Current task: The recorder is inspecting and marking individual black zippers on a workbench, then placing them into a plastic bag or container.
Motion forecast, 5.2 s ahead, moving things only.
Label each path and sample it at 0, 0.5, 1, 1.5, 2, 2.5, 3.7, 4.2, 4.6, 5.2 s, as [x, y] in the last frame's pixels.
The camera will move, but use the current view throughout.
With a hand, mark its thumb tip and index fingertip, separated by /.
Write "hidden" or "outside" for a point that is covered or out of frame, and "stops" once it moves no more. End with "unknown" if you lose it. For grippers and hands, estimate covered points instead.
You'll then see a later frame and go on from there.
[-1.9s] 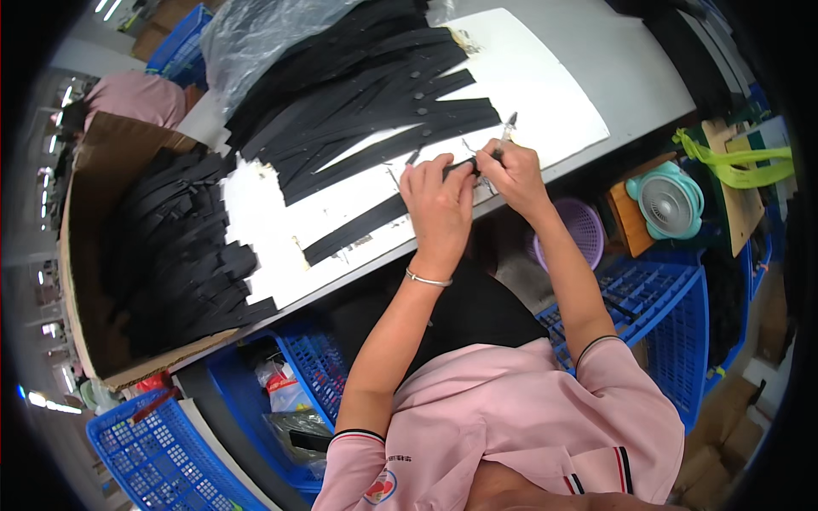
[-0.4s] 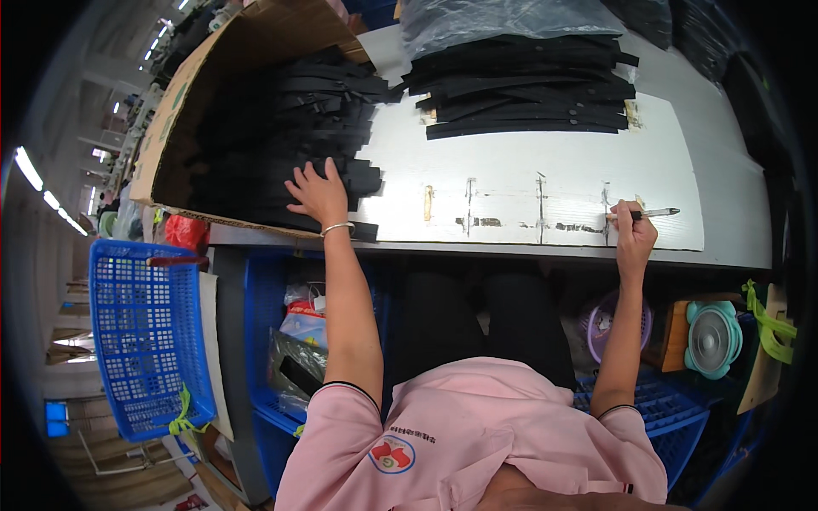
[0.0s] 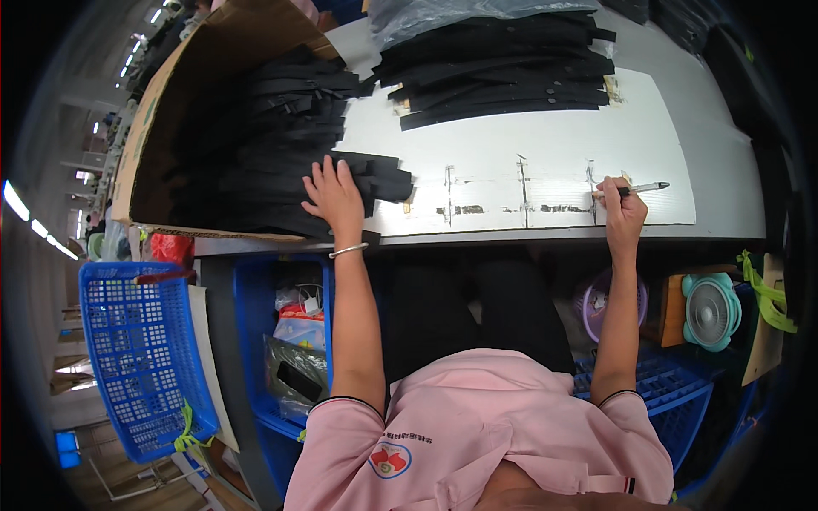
clear pen with black grip: [634, 189] [637, 188] [639, 190] [642, 191] [638, 189] [639, 208] [630, 247] [511, 173] [502, 182] [501, 184]
black zipper: hidden hidden hidden hidden hidden [410, 199] [518, 194] stops
bunch of black zippers: [320, 179] [305, 171] [300, 165] stops
left hand: [344, 164]/[327, 159] [369, 160]/[354, 142] [340, 180]/[325, 152] [346, 228]/[354, 206] [340, 243]/[349, 221] [478, 199]/[483, 180] [467, 229]/[441, 191] [471, 231]/[444, 192] stops
right hand: [606, 180]/[600, 185] [607, 180]/[601, 185] [609, 181]/[604, 185] [611, 181]/[605, 184] [608, 180]/[602, 181] [615, 182]/[611, 170] [625, 216]/[629, 196] [472, 176]/[468, 175] [467, 184]/[469, 185] [466, 193]/[472, 201]

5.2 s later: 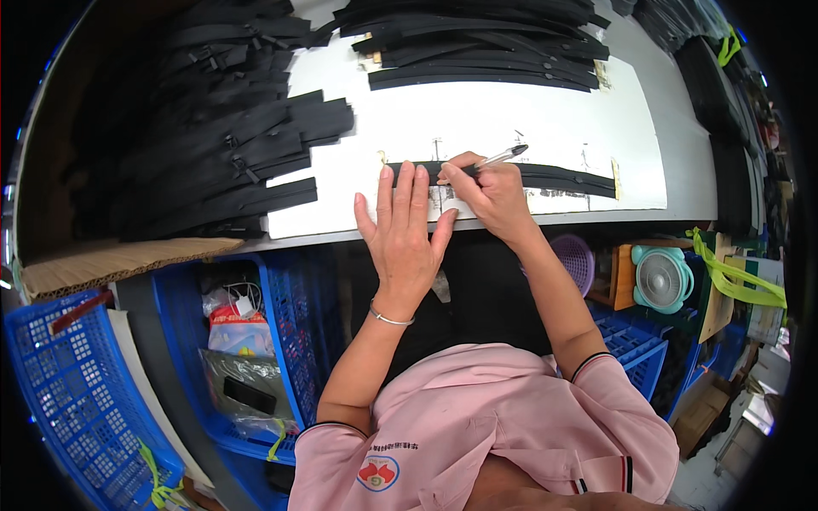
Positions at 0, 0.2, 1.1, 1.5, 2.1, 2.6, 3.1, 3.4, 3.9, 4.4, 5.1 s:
clear pen with black grip: [488, 161] [497, 161] [556, 161] [555, 163] [552, 164] [590, 235] [585, 238] [618, 212] [601, 170] [609, 172] [630, 181]
black zipper: [507, 175] [504, 174] [501, 173] [504, 174] [507, 172] [504, 172] [509, 174] [504, 175] [502, 173] [502, 173] [499, 126]
left hand: [450, 215]/[422, 172] [444, 214]/[416, 174] [447, 211]/[419, 171] [509, 182]/[509, 172] [508, 182]/[509, 173] [498, 181]/[498, 176] [553, 183]/[556, 173] [565, 181]/[567, 173] [565, 180]/[568, 172] [565, 180]/[569, 172] [548, 158]/[546, 125]
right hand: [447, 171]/[449, 180] [451, 177]/[454, 185] [525, 155]/[525, 165] [523, 155]/[522, 162] [523, 167]/[522, 175] [583, 200]/[600, 181] [580, 198]/[596, 181] [594, 181]/[602, 169] [580, 161]/[574, 166] [585, 169]/[578, 175] [602, 170]/[592, 177]

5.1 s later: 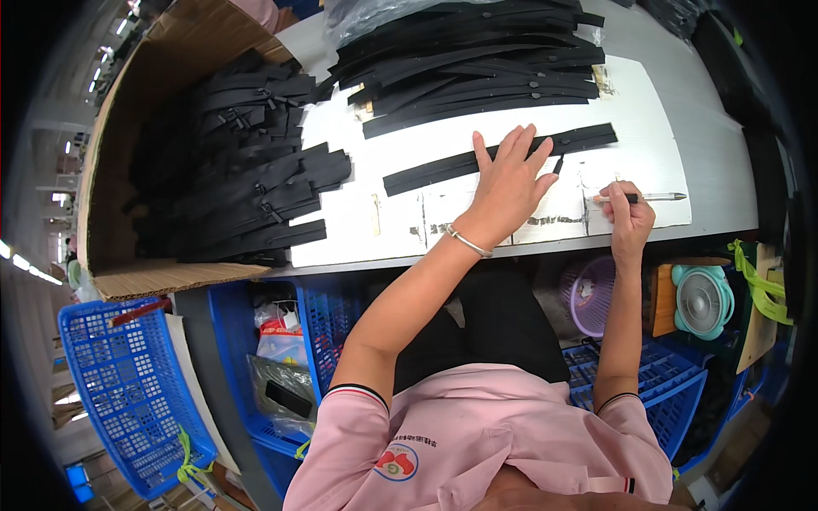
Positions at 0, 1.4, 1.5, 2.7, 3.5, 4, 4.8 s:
clear pen with black grip: [644, 197] [571, 258] [578, 261] [492, 180] [483, 190] [527, 191] [557, 176]
black zipper: hidden [468, 204] [468, 205] [505, 195] stops
left hand: [550, 181]/[546, 146] [530, 205]/[533, 194] [524, 207]/[527, 195] [454, 242]/[425, 205] [457, 246]/[426, 206] [459, 250]/[425, 209] [469, 237]/[443, 199]
right hand: [612, 188]/[603, 196] [567, 226]/[574, 203] [575, 226]/[583, 202] [446, 190]/[445, 186] [446, 204]/[451, 209] [487, 193]/[482, 199] [521, 176]/[522, 183]

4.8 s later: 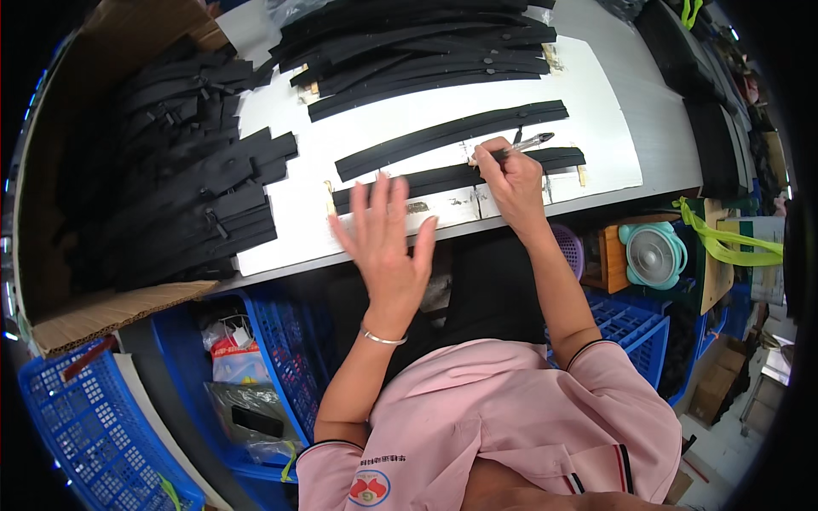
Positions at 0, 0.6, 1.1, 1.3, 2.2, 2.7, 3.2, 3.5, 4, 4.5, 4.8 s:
clear pen with black grip: [514, 149] [502, 149] [589, 135] [584, 142] [566, 146] [564, 142] [594, 148] [595, 147] [588, 145] [531, 227] [574, 218]
black zipper: [460, 176] [459, 174] [457, 174] [459, 173] [455, 176] [451, 175] [437, 112] [444, 122] stops
black zipper: hidden hidden hidden hidden hidden hidden hidden hidden hidden [414, 191] [457, 176]
left hand: [429, 219]/[399, 182] [456, 188]/[452, 180] [451, 189]/[447, 182] [450, 188]/[446, 179] [520, 172]/[522, 163] [519, 176]/[523, 160] [494, 143]/[486, 110] [341, 180]/[347, 146] [267, 189]/[268, 178] [494, 176]/[498, 159] [446, 192]/[448, 170]
right hand: [477, 152]/[477, 158] [473, 163]/[471, 172] [554, 137]/[545, 142] [555, 140]/[545, 146] [540, 147]/[536, 156] [540, 153]/[535, 161] [564, 145]/[555, 150] [565, 143]/[556, 149] [558, 141]/[549, 144] [518, 193]/[524, 173] [565, 186]/[571, 167]

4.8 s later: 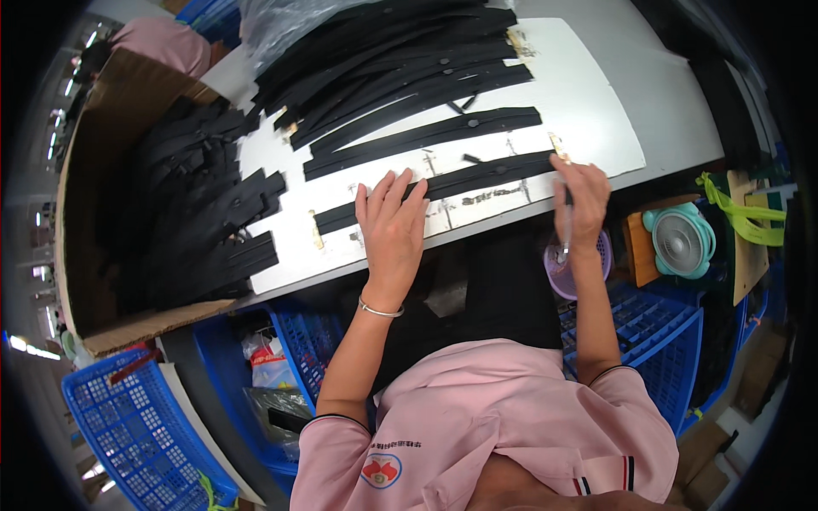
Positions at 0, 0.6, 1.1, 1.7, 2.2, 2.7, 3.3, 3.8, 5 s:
clear pen with black grip: [566, 215] [574, 199] [407, 176] [402, 178] [461, 172] [489, 151] [481, 158] [541, 150] [553, 138]
left hand: [426, 204]/[424, 184] [380, 239]/[354, 212] [384, 236]/[357, 211] [385, 235]/[358, 212] [383, 237]/[358, 213] [426, 234]/[402, 200] [444, 225]/[431, 198] [439, 227]/[428, 199] [506, 175]/[505, 166]
right hand: [555, 181]/[555, 160] [526, 171]/[519, 161] [370, 191]/[375, 191] [372, 200]/[380, 205] [417, 181]/[417, 187] [453, 157]/[453, 167] [450, 171]/[452, 180] [499, 157]/[492, 168] [523, 143]/[520, 153]

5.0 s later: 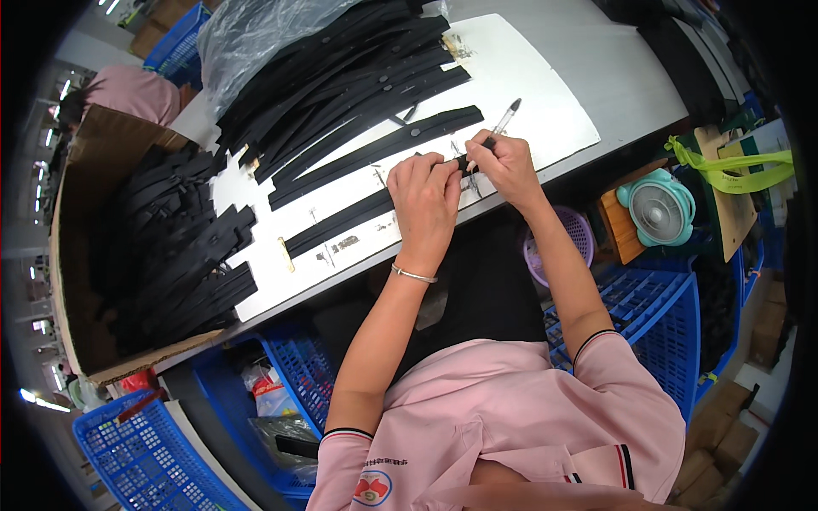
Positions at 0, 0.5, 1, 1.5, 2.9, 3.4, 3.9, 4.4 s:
clear pen with black grip: [497, 130] [516, 130] [528, 121] [520, 122] [528, 205] [430, 201] [367, 204] [365, 209]
black zipper: [394, 197] [388, 198] [380, 155] [377, 161] stops
left hand: [456, 175]/[453, 167] [454, 195]/[443, 165] [375, 176]/[366, 151] [233, 242]/[230, 236] [359, 262]/[330, 235] [359, 260]/[331, 234] unknown
right hand: [468, 142]/[468, 152] [482, 140]/[480, 152] [491, 125]/[484, 136] [483, 127]/[478, 138] [511, 173]/[506, 151] [386, 198]/[377, 191] [335, 220]/[338, 216] [334, 228]/[342, 232]

